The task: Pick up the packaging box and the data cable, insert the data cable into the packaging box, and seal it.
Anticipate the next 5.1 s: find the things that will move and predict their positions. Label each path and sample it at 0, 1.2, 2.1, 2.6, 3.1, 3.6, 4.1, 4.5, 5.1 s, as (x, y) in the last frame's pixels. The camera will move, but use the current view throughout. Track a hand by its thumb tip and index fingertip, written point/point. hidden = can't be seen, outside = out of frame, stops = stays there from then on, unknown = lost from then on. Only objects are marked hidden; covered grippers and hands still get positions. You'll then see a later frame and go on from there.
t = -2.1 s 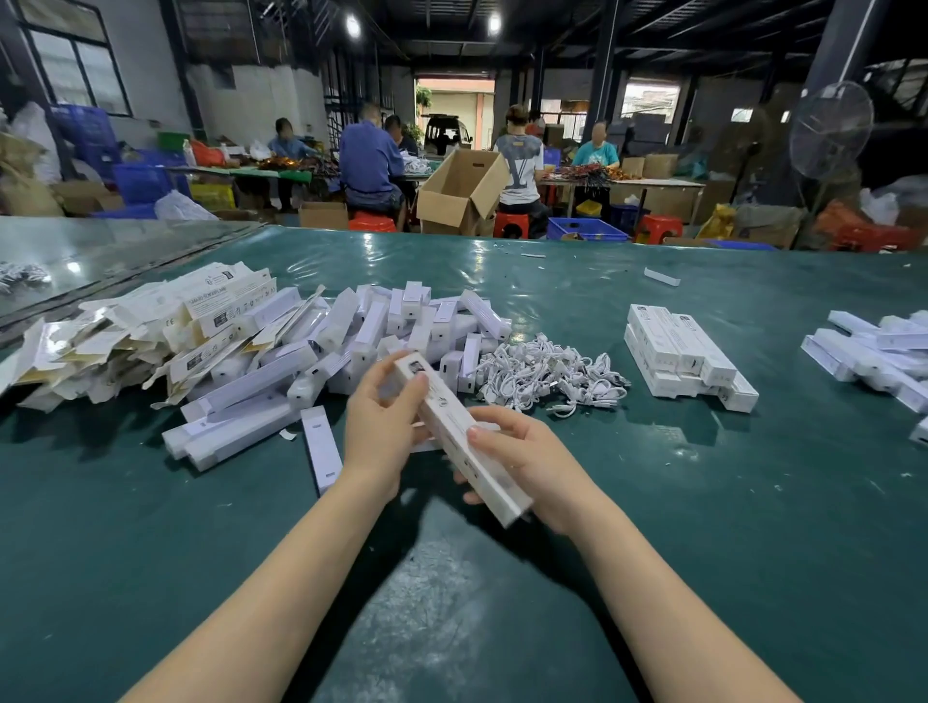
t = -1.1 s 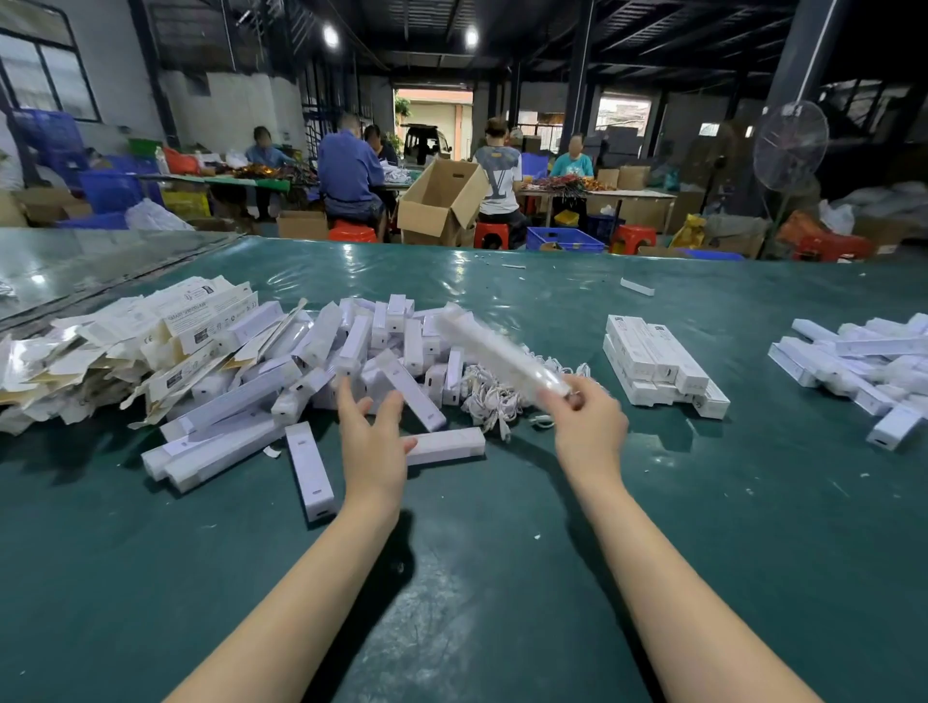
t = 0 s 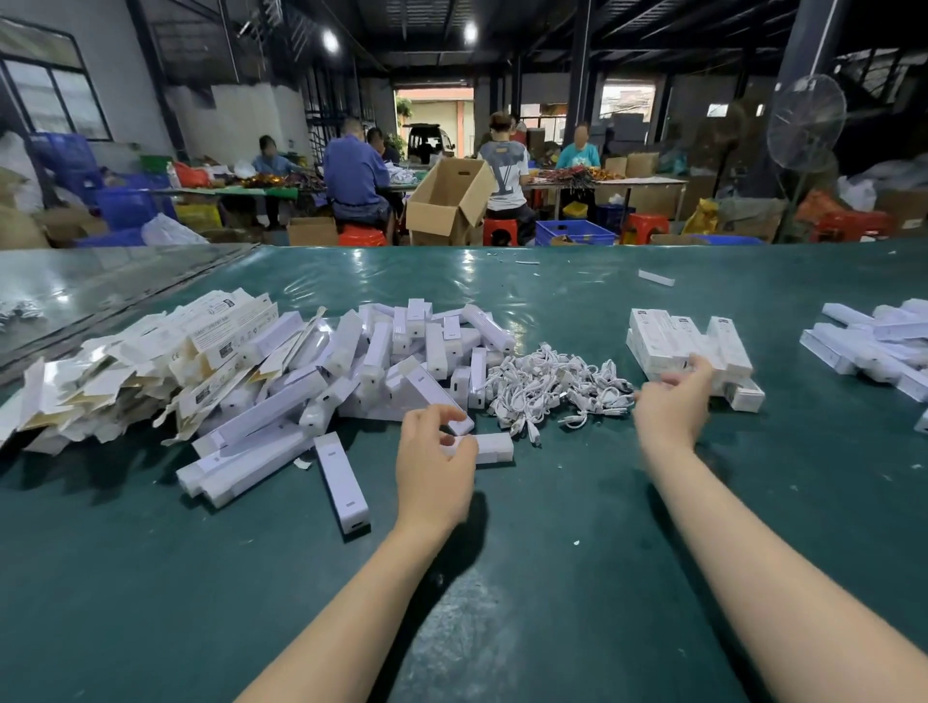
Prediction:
left hand: (463, 433)/(469, 418) (309, 382)/(300, 398) (500, 467)/(513, 461) (504, 452)/(504, 446) (476, 421)/(484, 425) (485, 420)/(494, 417) (494, 423)/(489, 416) (498, 433)/(496, 419) (498, 428)/(492, 434)
right hand: (657, 394)/(686, 357) (536, 447)/(521, 444) (539, 406)/(550, 411) (549, 411)/(548, 399) (536, 411)/(530, 392) (536, 410)/(528, 387) (553, 417)/(525, 383) (569, 389)/(516, 402) (563, 391)/(548, 402)

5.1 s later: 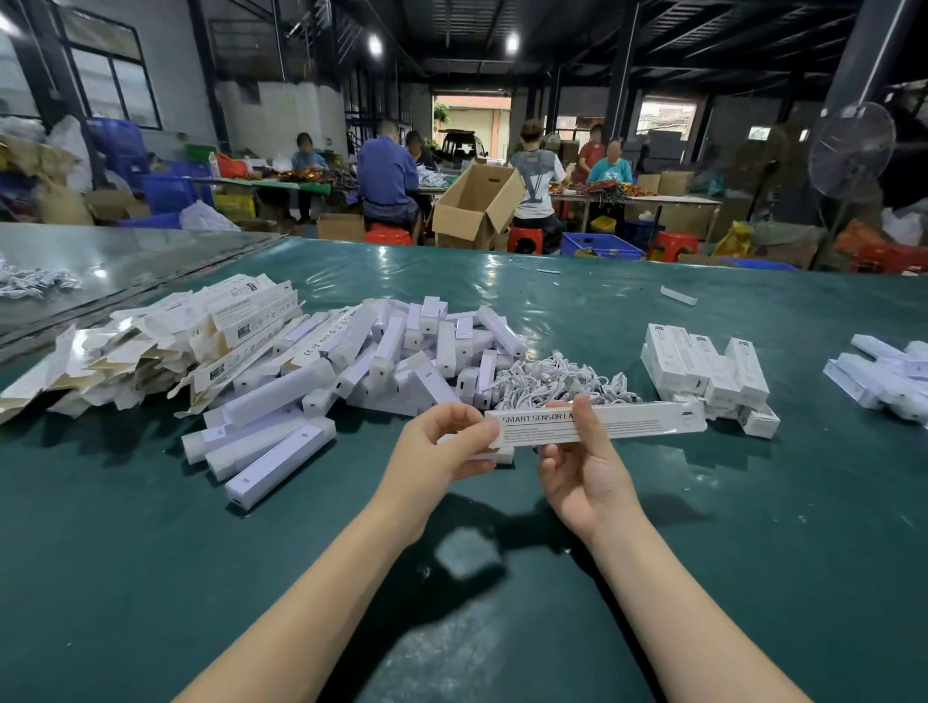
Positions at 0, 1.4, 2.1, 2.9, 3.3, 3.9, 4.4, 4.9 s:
white packaging box: (592, 423) (648, 387) (535, 442) (525, 456) (538, 437) (536, 448) (532, 453) (518, 448)
white light bar: (465, 452) (465, 452) (368, 370) (391, 396) (407, 390) (398, 393) (406, 402) (380, 399)
left hand: (497, 428)/(490, 433) (491, 470)/(486, 412) (381, 359)/(338, 351) (396, 392)/(370, 358) (416, 381)/(378, 356) (407, 366)/(370, 362) (383, 357)/(372, 373) (360, 362)/(357, 383)
right hand: (566, 396)/(550, 407) (581, 388)/(596, 391) (504, 432)/(540, 443) (497, 450)/(500, 440) (500, 427)/(515, 413) (500, 428)/(521, 429) (493, 457)/(505, 425) (488, 454)/(499, 421)

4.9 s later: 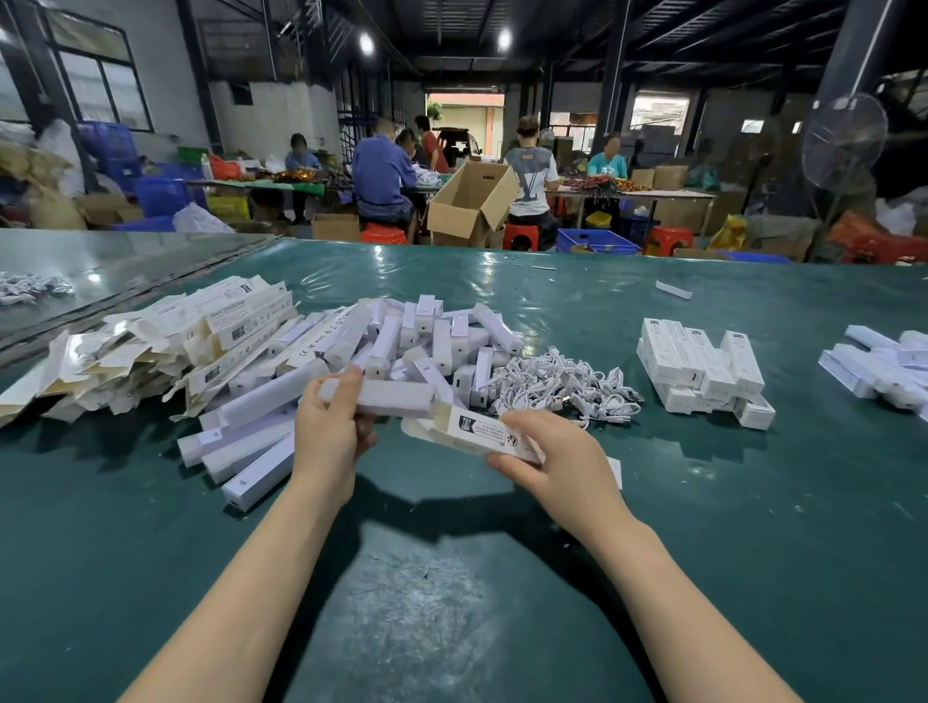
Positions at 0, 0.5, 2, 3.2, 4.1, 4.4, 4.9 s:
white packaging box: (515, 444) (539, 432) (456, 509) (432, 513) stops
white light bar: (376, 397) (409, 390) hidden hidden hidden hidden hidden
coiled white data cable: hidden hidden hidden (551, 455) (556, 444) (537, 432) hidden
left hand: (355, 361)/(352, 382) (389, 365)/(373, 375) (480, 422)/(456, 388) (479, 471)/(490, 464) (482, 477)/(497, 464) (486, 482)/(499, 466) (483, 470)/(496, 456)
right hand: (486, 450)/(495, 417) (500, 428)/(511, 402) (589, 455)/(582, 416) (577, 453)/(542, 426) (558, 441)/(566, 437) (536, 424)/(562, 423) (517, 442)/(506, 440)

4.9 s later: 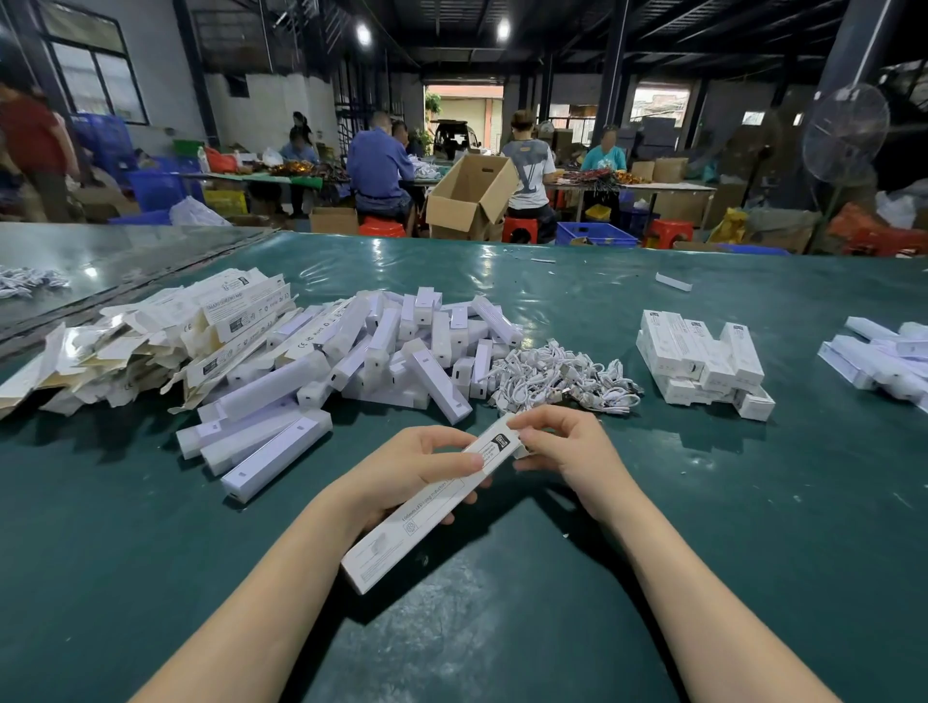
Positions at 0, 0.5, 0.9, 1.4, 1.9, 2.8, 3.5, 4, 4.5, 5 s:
white packaging box: (432, 502) (432, 507) (426, 507) (424, 501) (414, 509) (426, 509) (423, 506) (446, 449) (416, 409) (560, 344)
left hand: (483, 462)/(495, 447) (495, 473)/(499, 453) (488, 468)/(500, 455) (481, 459)/(496, 407) (470, 464)/(491, 428) (483, 458)/(488, 416) (481, 448)/(489, 414) (408, 391)/(390, 377) (365, 378)/(344, 370) (410, 385)/(397, 372)
right hand: (516, 434)/(505, 432) (514, 429)/(510, 424) (507, 438)/(505, 430) (508, 427)/(512, 429) (491, 430)/(487, 431) (497, 417)/(495, 424) (474, 439)/(470, 415) (472, 427)/(472, 405) (487, 439)/(491, 410) (587, 382)/(607, 372)

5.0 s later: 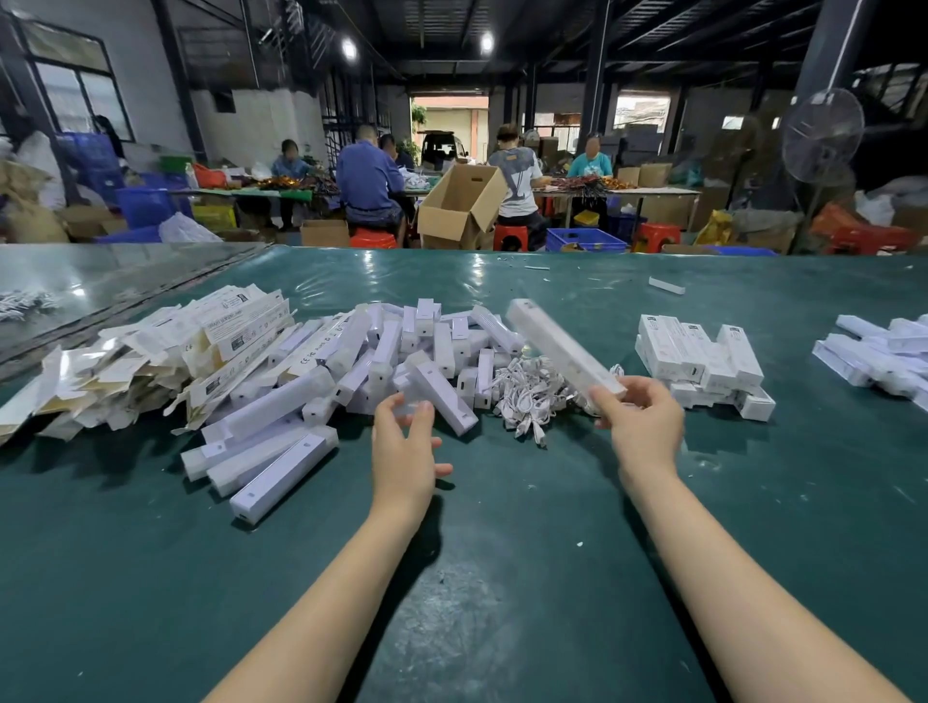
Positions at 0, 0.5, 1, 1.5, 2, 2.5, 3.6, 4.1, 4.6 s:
white packaging box: (566, 352) (669, 362) (664, 351) stops
white packaging box: hidden hidden hidden hidden hidden hidden (562, 390) (578, 404) (581, 419)
white light bar: (284, 474) (284, 474) (284, 474) (276, 480) (469, 466) stops
left hand: (416, 398)/(402, 385) (437, 407)/(433, 404) (450, 421)/(441, 409) (372, 426)/(363, 404) (428, 429)/(446, 394) (322, 382)/(298, 377) (457, 457)/(482, 458) (463, 428)/(469, 430) (483, 441)/(488, 420)
right hand: (591, 388)/(611, 378) (682, 387)/(698, 388) (649, 373)/(681, 361) (554, 435)/(547, 427) (537, 440)/(527, 436) (533, 441)/(522, 439) (531, 396)/(536, 408) (534, 415)/(555, 401) (545, 447)/(562, 395)

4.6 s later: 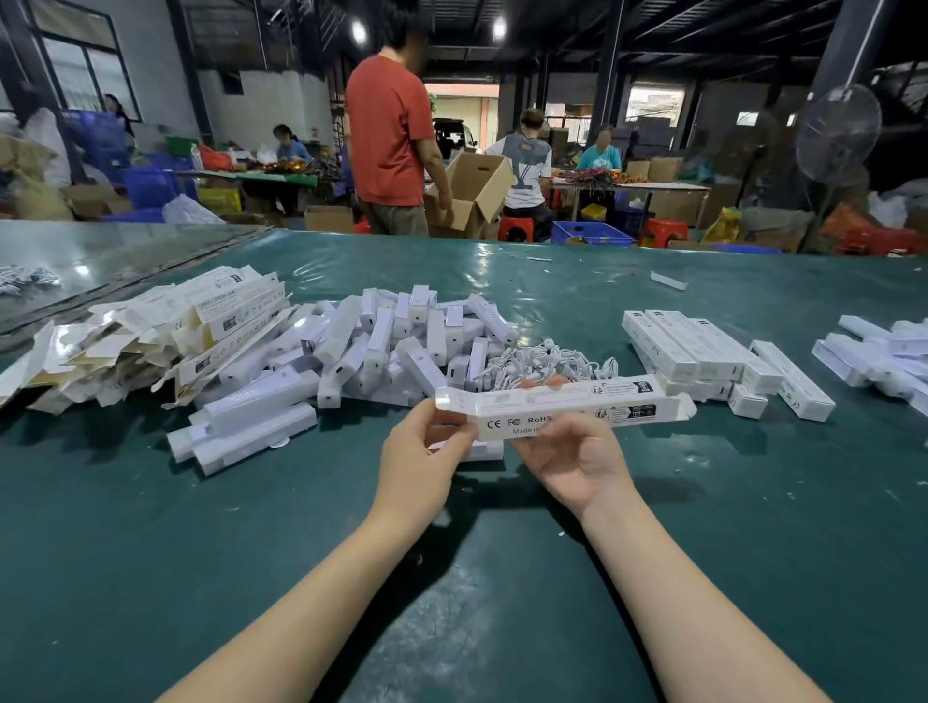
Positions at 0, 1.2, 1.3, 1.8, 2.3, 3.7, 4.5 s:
white packaging box: (568, 407) (569, 415) (567, 418) (565, 412) (568, 417) (578, 404) (542, 400)
left hand: (470, 426)/(475, 406) (528, 485)/(524, 483) (525, 497)/(523, 481) (503, 458)/(494, 445) (505, 450)/(486, 442) (505, 436)/(481, 364) (475, 444)/(431, 347)
right hand: (532, 435)/(551, 383) (554, 373)/(544, 392) (554, 376)/(544, 394) (561, 377)/(550, 396) (570, 379)/(553, 395) (552, 376)/(528, 383) (486, 395)/(487, 400)

